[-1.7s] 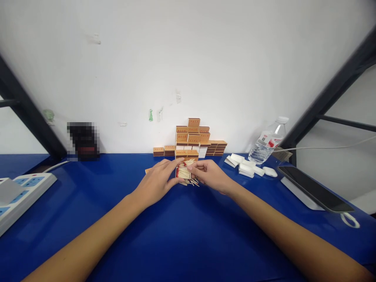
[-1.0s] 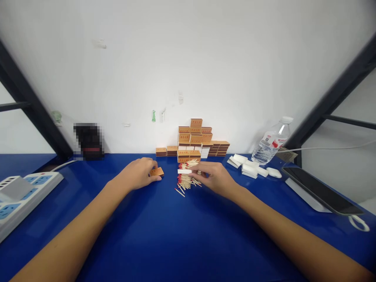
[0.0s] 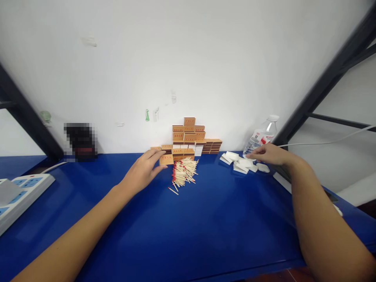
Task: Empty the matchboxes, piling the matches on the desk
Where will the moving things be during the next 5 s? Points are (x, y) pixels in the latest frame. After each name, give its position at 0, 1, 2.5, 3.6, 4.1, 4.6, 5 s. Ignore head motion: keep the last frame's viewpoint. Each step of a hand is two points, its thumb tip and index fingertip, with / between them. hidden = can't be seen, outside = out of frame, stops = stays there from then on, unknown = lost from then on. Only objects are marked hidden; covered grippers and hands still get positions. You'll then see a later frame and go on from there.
orange matchbox sleeve: (167, 160) (177, 167) (186, 163) (209, 138) stops
white matchbox tray: hidden hidden (175, 164) (173, 158) (188, 164) (202, 161) (201, 161)
left hand: (166, 166)/(168, 154) (183, 177)/(182, 160) (177, 170)/(176, 158) (172, 166)/(170, 153) (180, 181)/(179, 162) (179, 191)/(175, 187) (178, 185)/(175, 184)

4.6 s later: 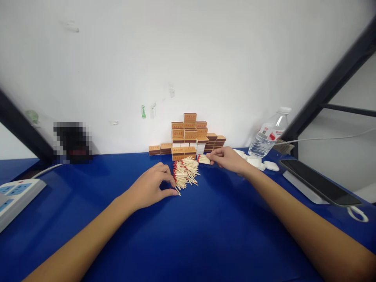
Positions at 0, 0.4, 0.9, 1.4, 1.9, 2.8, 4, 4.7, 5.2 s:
white matchbox tray: (204, 160) (203, 159) (201, 160) (204, 153) (240, 148) hidden hidden hidden hidden
orange matchbox sleeve: (166, 146) (166, 146) (166, 146) (166, 146) (166, 146) (165, 144) (151, 169) (182, 172) (178, 168)
orange matchbox sleeve: (166, 150) (166, 150) (166, 150) (166, 150) (166, 150) (165, 149) (152, 175) hidden hidden
left hand: (179, 194)/(176, 189) (179, 187)/(175, 186) (179, 189)/(172, 189) (179, 190)/(172, 188) (180, 189)/(172, 189) (167, 154)/(163, 145) (152, 176)/(146, 170) (183, 180)/(182, 165) (181, 176)/(177, 162)
right hand: (204, 155)/(210, 162) (205, 160)/(210, 163) (207, 162)/(209, 163) (211, 156)/(214, 157) (243, 148)/(251, 153) (225, 146)/(225, 150) (225, 146)/(225, 150) (186, 167)/(190, 163) (187, 164)/(186, 168)

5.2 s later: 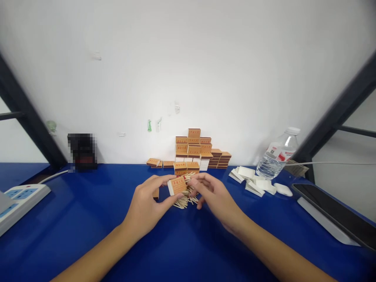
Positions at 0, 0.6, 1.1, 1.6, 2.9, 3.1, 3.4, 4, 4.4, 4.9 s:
orange matchbox sleeve: (179, 185) (176, 186) (173, 191) (181, 188) (225, 149) stops
white matchbox tray: (170, 188) (167, 188) (161, 195) (172, 191) (174, 182) (174, 183) (175, 182) (178, 187) (192, 175) (192, 175)
left hand: (182, 195)/(178, 178) (182, 196)/(177, 182) (184, 196)/(177, 184) (184, 198)/(180, 182) (177, 190)/(172, 175) (177, 190)/(172, 176) (177, 190)/(172, 175) (180, 195)/(177, 177) (172, 189)/(171, 172) (161, 193)/(159, 185)
right hand: (188, 182)/(187, 185) (188, 182)/(188, 181) (184, 189)/(182, 187) (184, 188)/(186, 197) (230, 149)/(231, 154) (229, 151)/(230, 155) (232, 150)/(231, 154) (185, 178)/(189, 195) (196, 169)/(201, 184) (197, 170)/(199, 178)

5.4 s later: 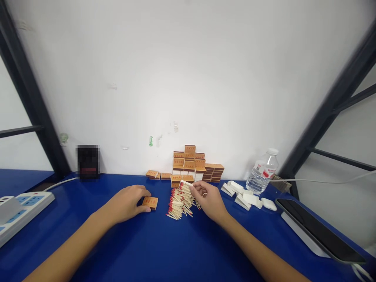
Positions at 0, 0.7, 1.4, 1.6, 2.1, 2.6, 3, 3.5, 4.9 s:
white matchbox tray: (186, 187) (187, 184) (228, 172) (229, 177) (244, 186) hidden hidden hidden hidden
orange matchbox sleeve: (150, 203) (154, 193) (165, 196) (166, 196) (169, 199) (172, 199) (176, 204) (219, 163) (219, 167)
white matchbox tray: hidden hidden hidden hidden hidden (162, 202) (166, 206) (169, 194) (207, 183)
left hand: (149, 209)/(152, 200) (155, 199)/(153, 192) (166, 204)/(164, 193) (166, 205)/(164, 194) (170, 209)/(168, 198) (171, 207)/(171, 194) (174, 214)/(176, 197) (168, 202)/(168, 188) (171, 208)/(173, 194)
right hand: (191, 187)/(191, 191) (196, 189)/(190, 184) (233, 171)/(237, 180) (235, 175)/(240, 184) (250, 183)/(259, 192) (183, 199)/(180, 208) (182, 202)/(185, 211) (218, 161)/(223, 165) (207, 178)/(211, 186)

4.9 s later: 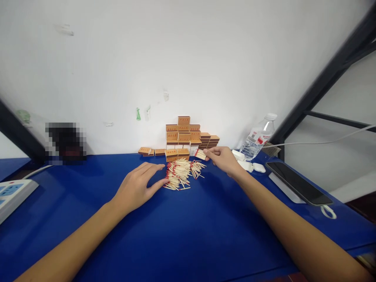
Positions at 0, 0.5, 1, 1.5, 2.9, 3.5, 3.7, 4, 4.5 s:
white matchbox tray: (201, 154) (192, 159) (195, 145) (222, 135) hidden hidden hidden hidden hidden
orange matchbox sleeve: (145, 150) (145, 150) (145, 150) (145, 150) (144, 154) (166, 170) (169, 177) (171, 180) (184, 163)
white matchbox tray: hidden hidden hidden hidden hidden hidden hidden (158, 184) (173, 163)
left hand: (166, 181)/(166, 168) (163, 179)/(165, 171) (161, 176)/(163, 170) (161, 176)/(164, 171) (152, 160)/(148, 154) (168, 178)/(167, 166) (170, 182)/(171, 169) (175, 189)/(173, 171) (110, 222)/(115, 213)
right hand: (201, 149)/(204, 157) (196, 161)/(198, 164) (202, 151)/(199, 149) (227, 131)/(228, 141) (210, 144)/(209, 150) (186, 166)/(186, 163) (174, 181)/(171, 184) (175, 179)/(180, 185) (189, 161)/(192, 170)

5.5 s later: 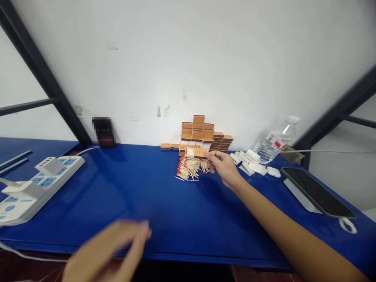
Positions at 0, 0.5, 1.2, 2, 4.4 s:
orange matchbox sleeve: (200, 153) (196, 156) (204, 155) (245, 146) hidden
white matchbox tray: (190, 152) (184, 157) (185, 157) (184, 155) (189, 162)
left hand: (148, 204)/(152, 187) (185, 165)/(184, 155) (184, 163)/(183, 154) (183, 160)/(182, 151) (189, 169)/(188, 157)
right hand: (204, 152)/(206, 159) (201, 155)/(204, 163) (206, 152)/(214, 160) (257, 139)/(259, 142) unknown

